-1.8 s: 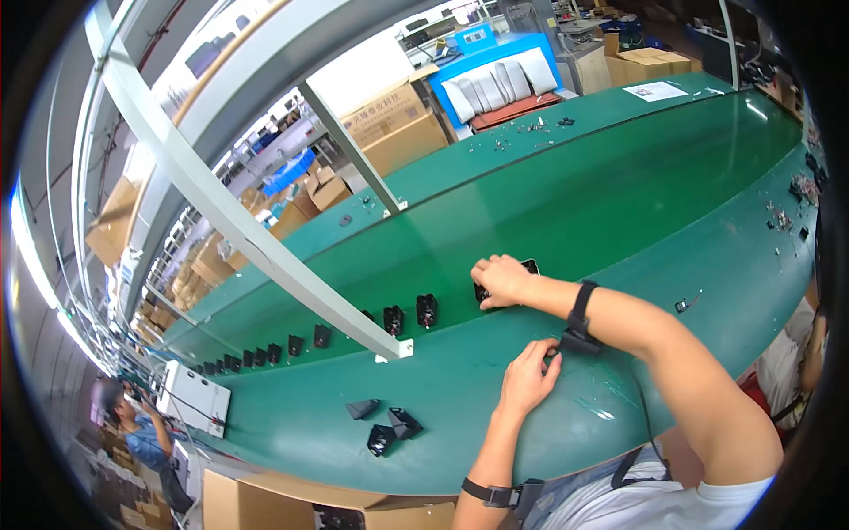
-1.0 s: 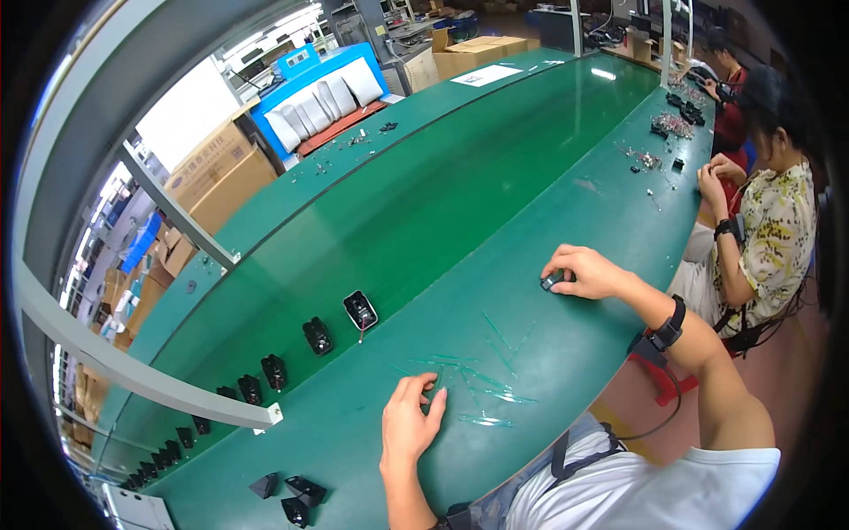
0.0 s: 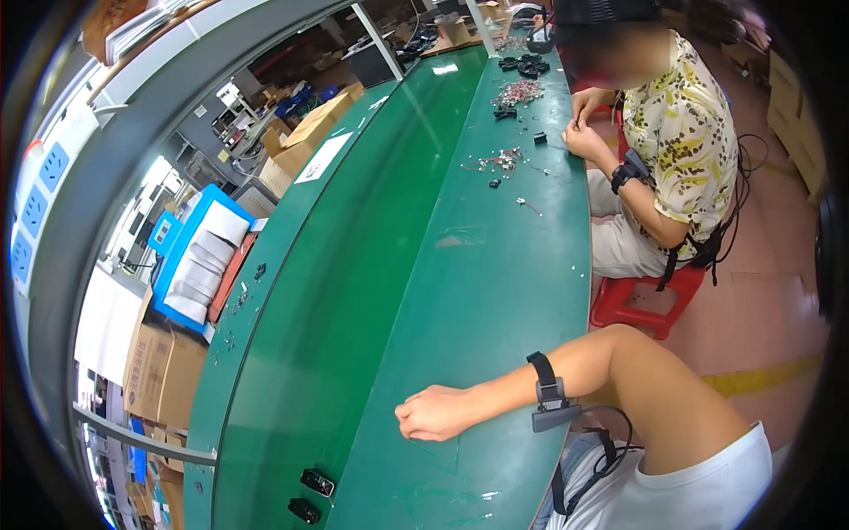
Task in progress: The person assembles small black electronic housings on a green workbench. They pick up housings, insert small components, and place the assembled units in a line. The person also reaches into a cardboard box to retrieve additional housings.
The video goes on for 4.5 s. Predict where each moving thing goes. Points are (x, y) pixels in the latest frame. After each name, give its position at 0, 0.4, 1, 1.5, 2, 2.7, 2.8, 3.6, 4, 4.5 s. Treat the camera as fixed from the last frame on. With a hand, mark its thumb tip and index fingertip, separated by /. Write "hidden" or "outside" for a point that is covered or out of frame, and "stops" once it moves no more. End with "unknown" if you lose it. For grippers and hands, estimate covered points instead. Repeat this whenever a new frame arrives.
black plastic housing: hidden hidden hidden hidden (410, 518) (418, 528) (418, 528) (419, 529) (388, 506) (395, 506)
small black wired component: (406, 435) (407, 443) hidden hidden (390, 513) hidden hidden hidden hidden hidden
left hand: outside outside outside (410, 518)/(370, 506) (384, 517)/(401, 500) (388, 514)/(405, 506) (389, 514)/(407, 506) (376, 519)/(400, 500) (380, 524)/(372, 497) (411, 513)/(375, 502)
right hand: (417, 434)/(411, 436) (421, 440)/(411, 444) (391, 465)/(392, 463) (398, 508)/(396, 504) (407, 503)/(401, 499) (427, 525)/(421, 522) (428, 526)/(423, 523) outside (409, 500)/(407, 502) (403, 492)/(400, 505)

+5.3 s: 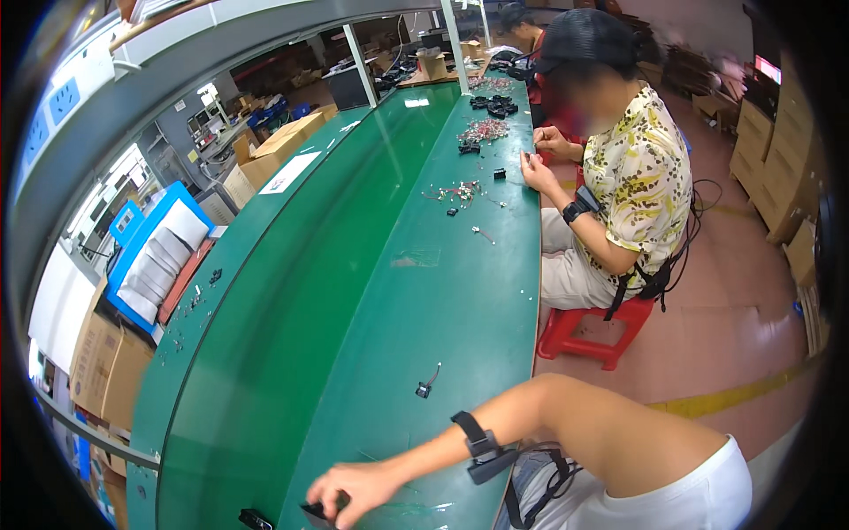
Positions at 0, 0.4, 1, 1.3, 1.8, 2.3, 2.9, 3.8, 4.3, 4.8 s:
black plastic housing: (320, 513) (269, 416) (271, 434) stops
small black wired component: (423, 390) (421, 393) (417, 398) (415, 400) (329, 527) (346, 528) outside hidden hidden hidden
left hand: outside outside outside outside outside/(335, 519) (369, 526)/(350, 519) outside/(349, 528) (383, 523)/(323, 511) (382, 526)/(324, 512) (386, 524)/(318, 514)
right hand: (339, 520)/(331, 515) (288, 425)/(281, 419) (425, 409)/(405, 388) (423, 409)/(410, 397) (343, 520)/(359, 517) (348, 517)/(384, 526) (361, 528)/(352, 524) (367, 519)/(360, 517) (374, 527)/(369, 523) (371, 524)/(368, 518)

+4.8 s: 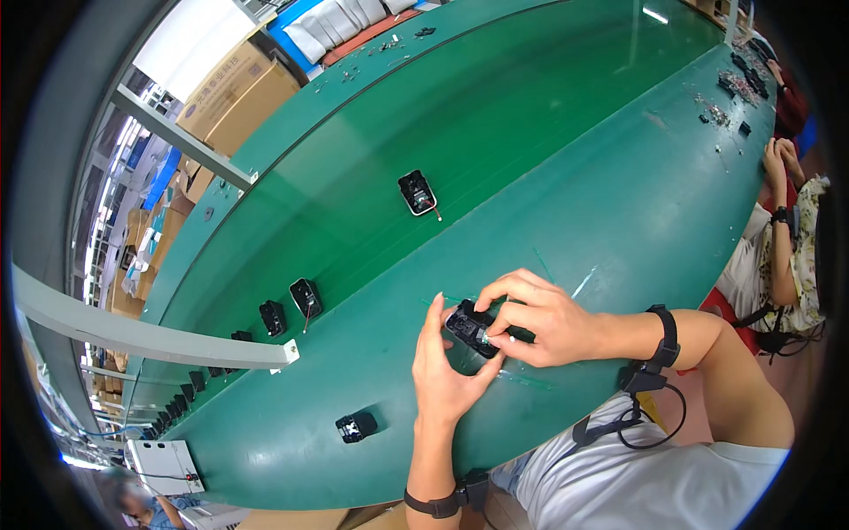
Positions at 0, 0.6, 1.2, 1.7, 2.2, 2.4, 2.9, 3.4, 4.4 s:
black plastic housing: (472, 329) (480, 328) (473, 333) (477, 336) (476, 361) (468, 351) (330, 259) (321, 275) (321, 275)
black plastic housing: (356, 425) (356, 425) (356, 425) (356, 425) (356, 425) (356, 425) (356, 425) (356, 425) (372, 414)
left hand: (499, 349)/(443, 297) (499, 351)/(456, 301) (492, 349)/(447, 295) (512, 354)/(450, 308) (524, 366)/(459, 333) (513, 349)/(462, 315) (437, 326)/(406, 309) (454, 339)/(421, 320) (393, 410)/(344, 387)
right hand: (496, 340)/(503, 332) (499, 341)/(507, 333) (504, 362)/(479, 340) (513, 356)/(494, 348) (518, 366)/(501, 363) (521, 337)/(502, 342) (368, 272)/(355, 255) (489, 257)/(475, 233) (669, 249)/(663, 219)

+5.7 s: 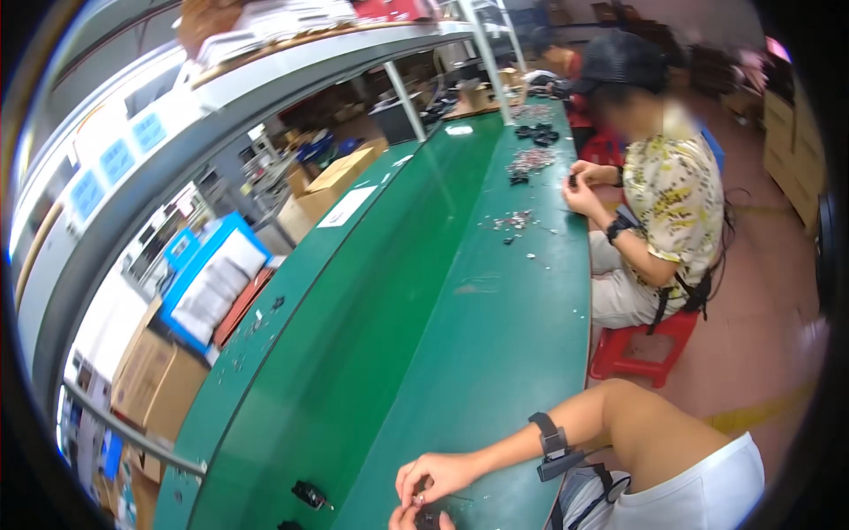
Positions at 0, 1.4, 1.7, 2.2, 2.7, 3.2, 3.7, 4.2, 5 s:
black plastic housing: (427, 519) (417, 521) (411, 516) (418, 509) (413, 516) (412, 516) (415, 516) (412, 515) (410, 520)
small black wired component: (421, 486) (415, 513) (419, 514) hidden hidden hidden hidden hidden hidden
left hand: (445, 510)/(419, 500) outside/(398, 502) (407, 527)/(395, 497) (426, 520)/(398, 494) (404, 526)/(397, 498) (399, 523)/(399, 499) (405, 524)/(398, 505) (402, 525)/(390, 507) (395, 529)/(387, 507)
right hand: (419, 503)/(407, 505) (429, 503)/(419, 502) (434, 507)/(424, 505) (438, 512)/(428, 512) (421, 514)/(417, 512) (423, 523)/(420, 520) (428, 521)/(422, 520) outside/(425, 528) outside/(420, 525)

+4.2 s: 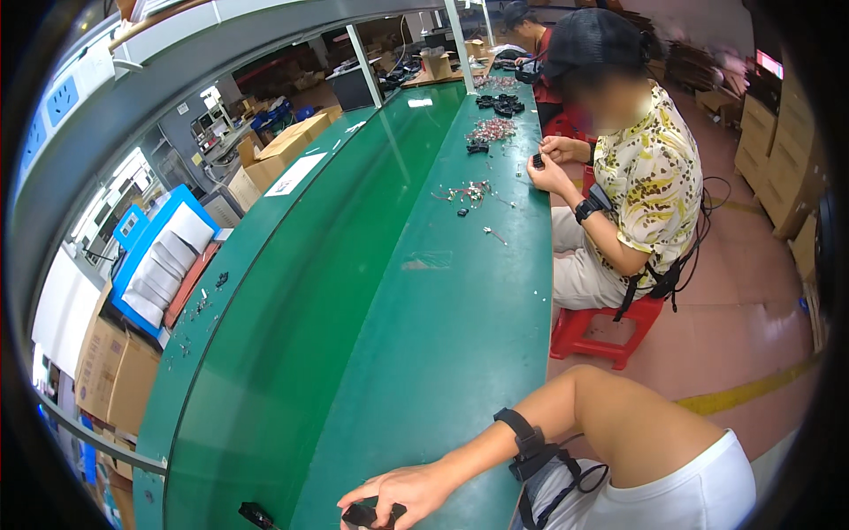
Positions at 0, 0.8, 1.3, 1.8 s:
right hand: outside/(386, 529) outside/(379, 528) outside/(380, 522) (394, 508)/(397, 514)

